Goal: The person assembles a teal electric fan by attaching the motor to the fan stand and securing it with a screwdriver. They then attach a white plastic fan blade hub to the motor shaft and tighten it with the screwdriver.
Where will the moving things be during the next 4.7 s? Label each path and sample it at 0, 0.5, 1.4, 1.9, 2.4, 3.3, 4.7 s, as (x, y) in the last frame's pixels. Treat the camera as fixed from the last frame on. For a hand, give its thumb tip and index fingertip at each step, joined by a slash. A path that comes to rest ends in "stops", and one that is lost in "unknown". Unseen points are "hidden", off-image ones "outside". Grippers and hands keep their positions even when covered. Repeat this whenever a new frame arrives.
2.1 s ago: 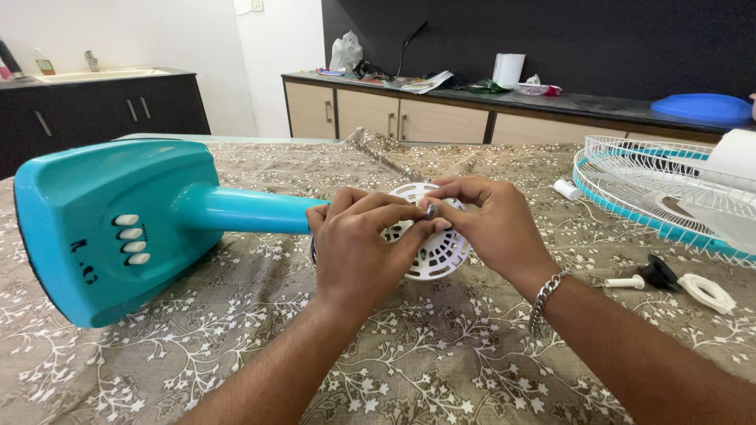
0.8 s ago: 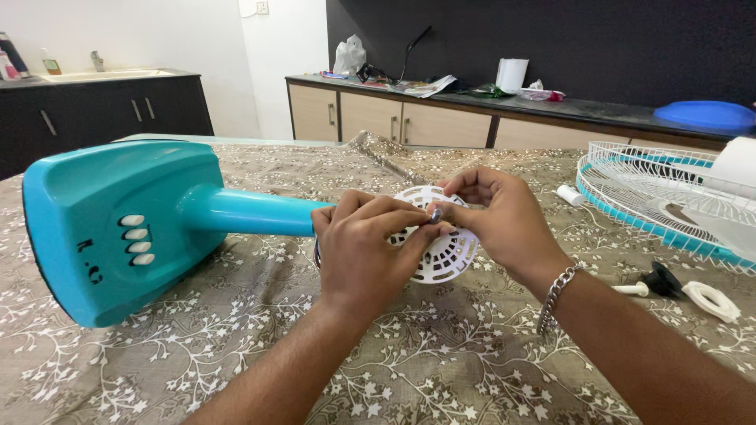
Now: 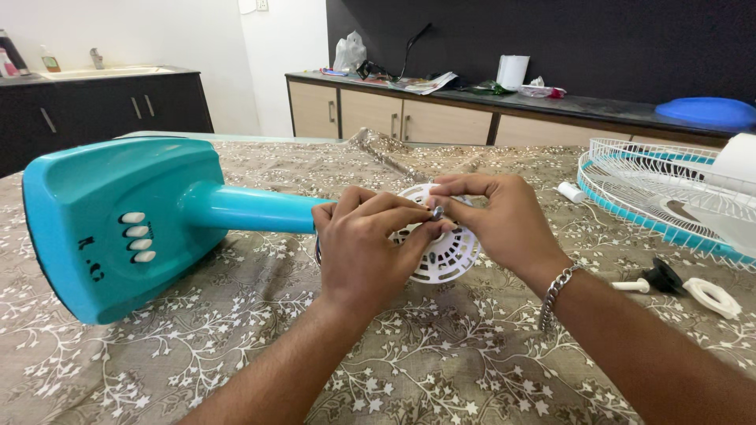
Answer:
right hand: (440, 206)/(434, 194) (440, 200)/(433, 194) (440, 204)/(432, 194) (438, 207)/(433, 193) (437, 213)/(433, 189) (435, 221)/(428, 202) (441, 212)/(422, 188)

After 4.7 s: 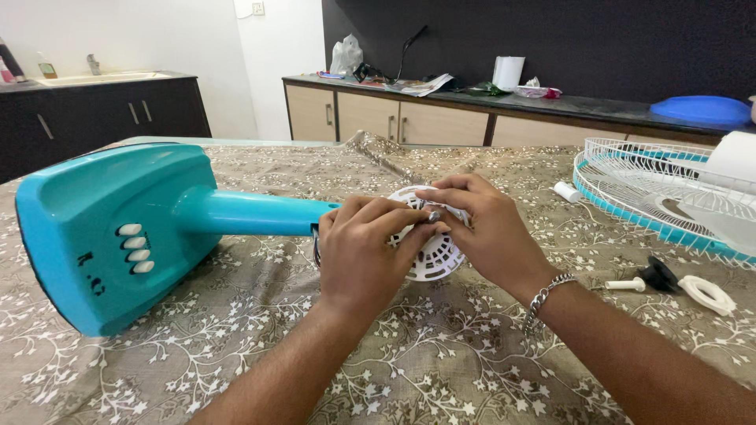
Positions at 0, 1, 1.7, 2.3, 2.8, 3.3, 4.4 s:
right hand: (436, 215)/(418, 192) (495, 194)/(482, 199) (445, 234)/(440, 232) (454, 225)/(442, 233) (454, 227)/(441, 220) (449, 231)/(438, 227) (447, 239)/(452, 242)

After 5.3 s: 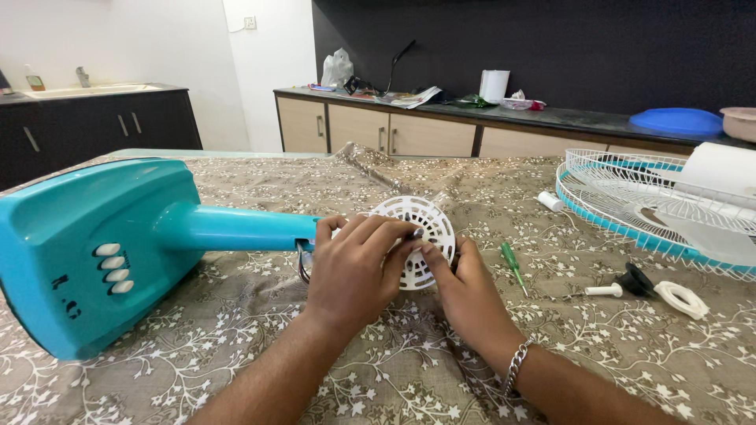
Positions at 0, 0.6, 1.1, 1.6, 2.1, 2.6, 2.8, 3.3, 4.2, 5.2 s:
right hand: (431, 246)/(433, 248) (435, 245)/(436, 250) (474, 208)/(465, 185) (431, 222)/(430, 211) (425, 221)/(423, 211) (420, 226)/(421, 218) (418, 228)/(419, 222) (414, 230)/(414, 220) (420, 233)/(413, 220) (415, 237)/(412, 224)

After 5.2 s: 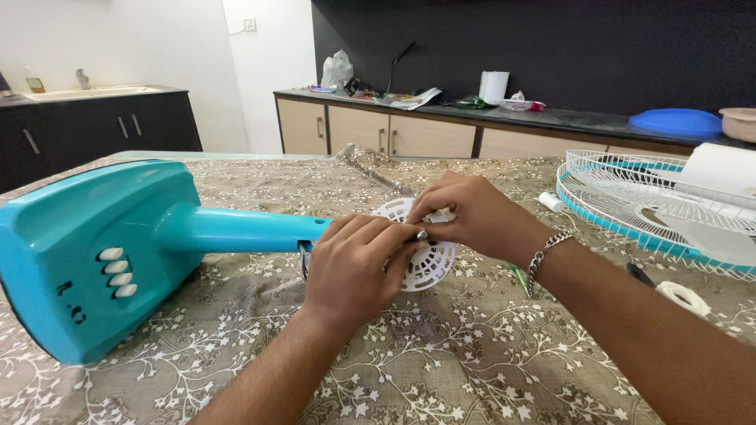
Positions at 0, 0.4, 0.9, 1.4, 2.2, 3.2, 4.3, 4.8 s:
green screwdriver: (519, 276) (519, 276) (519, 276) (519, 276) hidden hidden (444, 185) (437, 197)
right hand: (416, 235)/(413, 223) (414, 240)/(409, 227) (409, 237)/(409, 226) (411, 231)/(411, 219) (413, 225)/(419, 212) (470, 234)/(482, 221) (441, 185)/(448, 173) (430, 205)/(441, 185)

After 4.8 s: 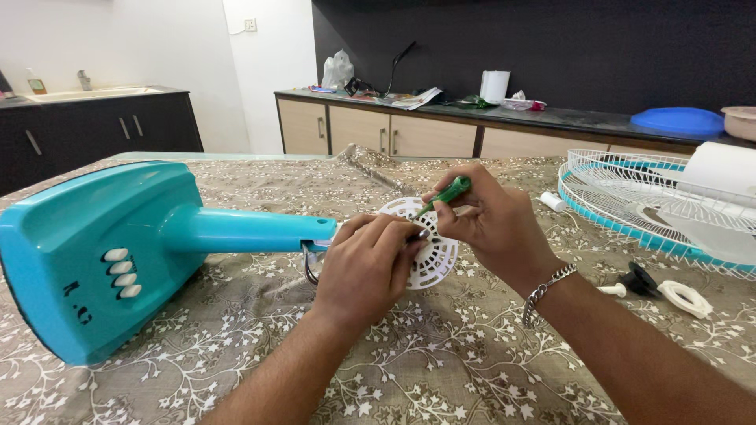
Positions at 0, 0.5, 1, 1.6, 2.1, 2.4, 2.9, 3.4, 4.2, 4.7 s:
green screwdriver: (442, 197) (434, 192) (432, 192) (422, 203) (423, 202) (422, 203) (428, 205) (491, 159) (493, 181) (495, 192)
right hand: (434, 205)/(445, 185) (422, 201)/(425, 179) (426, 203)/(426, 164) (428, 204)/(413, 173) (409, 219)/(407, 170) (403, 214)/(413, 177) (412, 214)/(412, 186) (489, 149)/(480, 134) (428, 301)/(429, 199) (479, 197)/(473, 174)

